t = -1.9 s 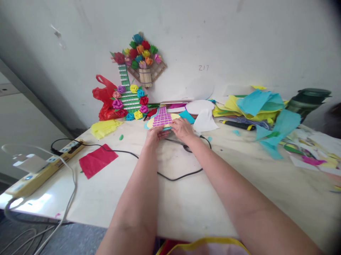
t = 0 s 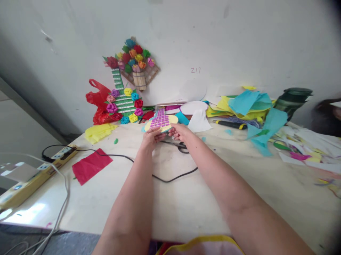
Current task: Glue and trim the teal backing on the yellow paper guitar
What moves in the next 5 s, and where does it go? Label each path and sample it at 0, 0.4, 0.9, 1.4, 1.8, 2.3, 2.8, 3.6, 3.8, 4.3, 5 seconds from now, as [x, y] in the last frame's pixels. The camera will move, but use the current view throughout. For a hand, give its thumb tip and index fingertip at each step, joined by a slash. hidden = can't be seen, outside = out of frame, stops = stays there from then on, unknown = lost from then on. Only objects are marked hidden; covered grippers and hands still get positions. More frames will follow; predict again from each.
white paper sheet: [199, 121] [199, 121] [199, 121] [199, 121] [199, 121] [196, 122] [201, 114] [215, 100] [214, 105] stops
right hand: [170, 124]/[170, 130] [169, 126]/[170, 131] [167, 128]/[168, 131] [164, 128]/[167, 131] [166, 121]/[171, 131] [198, 111]/[196, 118] [206, 121]/[204, 121] [215, 109]/[215, 105] [216, 108]/[215, 107] [199, 128]/[199, 126] [195, 117]/[198, 122]

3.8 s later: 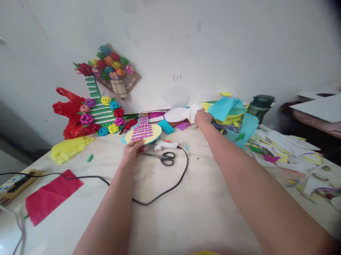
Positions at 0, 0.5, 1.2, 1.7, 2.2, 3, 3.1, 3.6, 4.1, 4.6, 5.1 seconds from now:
left hand: [145, 142]/[143, 139] [145, 142]/[143, 140] [145, 142]/[144, 140] [142, 141]/[145, 138] [144, 142]/[144, 137] [138, 141]/[139, 136] [139, 141]/[139, 136] [139, 141]/[140, 135] [140, 141]/[139, 136] [140, 141]/[140, 135] [131, 136]/[135, 135]
right hand: [197, 115]/[197, 114] [183, 137]/[183, 134] [177, 127]/[181, 130] [159, 132]/[159, 139] [157, 132]/[157, 139] [159, 127]/[157, 137] [159, 128]/[158, 136] [148, 135]/[149, 140] [153, 128]/[152, 137] [152, 128]/[151, 138] [154, 134]/[155, 137]

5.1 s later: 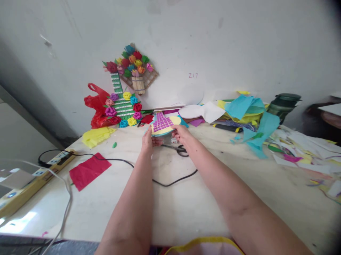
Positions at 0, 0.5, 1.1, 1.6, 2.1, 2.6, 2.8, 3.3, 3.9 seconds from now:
yellow paper guitar with teal backing: [163, 123] [164, 125] [166, 123] [163, 123] [159, 127] stops
white hot glue gun: [175, 140] [175, 140] [175, 140] [175, 140] [175, 140] [175, 140] [185, 141] [196, 138] [196, 142]
left hand: [151, 127]/[153, 128] [154, 132]/[149, 127] [159, 132]/[152, 122] [157, 132]/[152, 123] [155, 131]/[149, 125] [155, 131]/[150, 126] [156, 131]/[152, 127] [159, 132]/[156, 129] [161, 134]/[159, 130]
right hand: [171, 127]/[172, 130] [177, 127]/[178, 128] [183, 129]/[185, 132] [181, 124]/[184, 129] [185, 115]/[184, 126] [184, 133]/[186, 131] [183, 141]/[184, 137] [200, 140]/[198, 135] [188, 141]/[189, 138]

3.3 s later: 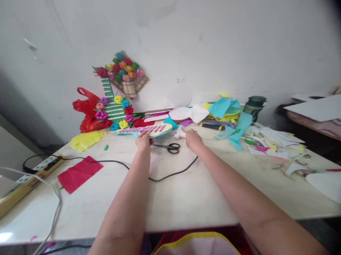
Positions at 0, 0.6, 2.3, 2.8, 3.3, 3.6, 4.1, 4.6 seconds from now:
white hot glue gun: [180, 133] [180, 136] hidden hidden hidden hidden [189, 133] [189, 133]
left hand: [151, 132]/[148, 130] [152, 134]/[150, 131] [151, 135]/[151, 133] [144, 137]/[138, 137] [144, 139]/[136, 134] [149, 141]/[146, 133] [150, 140]/[150, 133] [153, 141]/[154, 134]
right hand: [188, 138]/[186, 134] [177, 139]/[179, 137] [170, 127]/[170, 127] [169, 131]/[171, 133] [169, 134]/[167, 132] stops

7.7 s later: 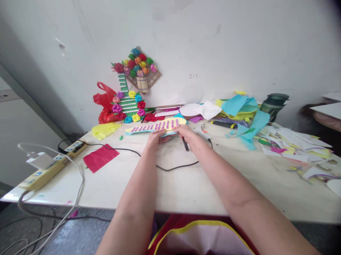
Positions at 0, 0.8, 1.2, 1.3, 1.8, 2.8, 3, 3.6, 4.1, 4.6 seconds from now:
yellow paper guitar with teal backing: [160, 126] [158, 126] [155, 127] stops
left hand: [166, 132]/[166, 129] [165, 129]/[164, 128] [162, 129]/[162, 128] [162, 130]/[162, 127] [161, 129]/[162, 128] stops

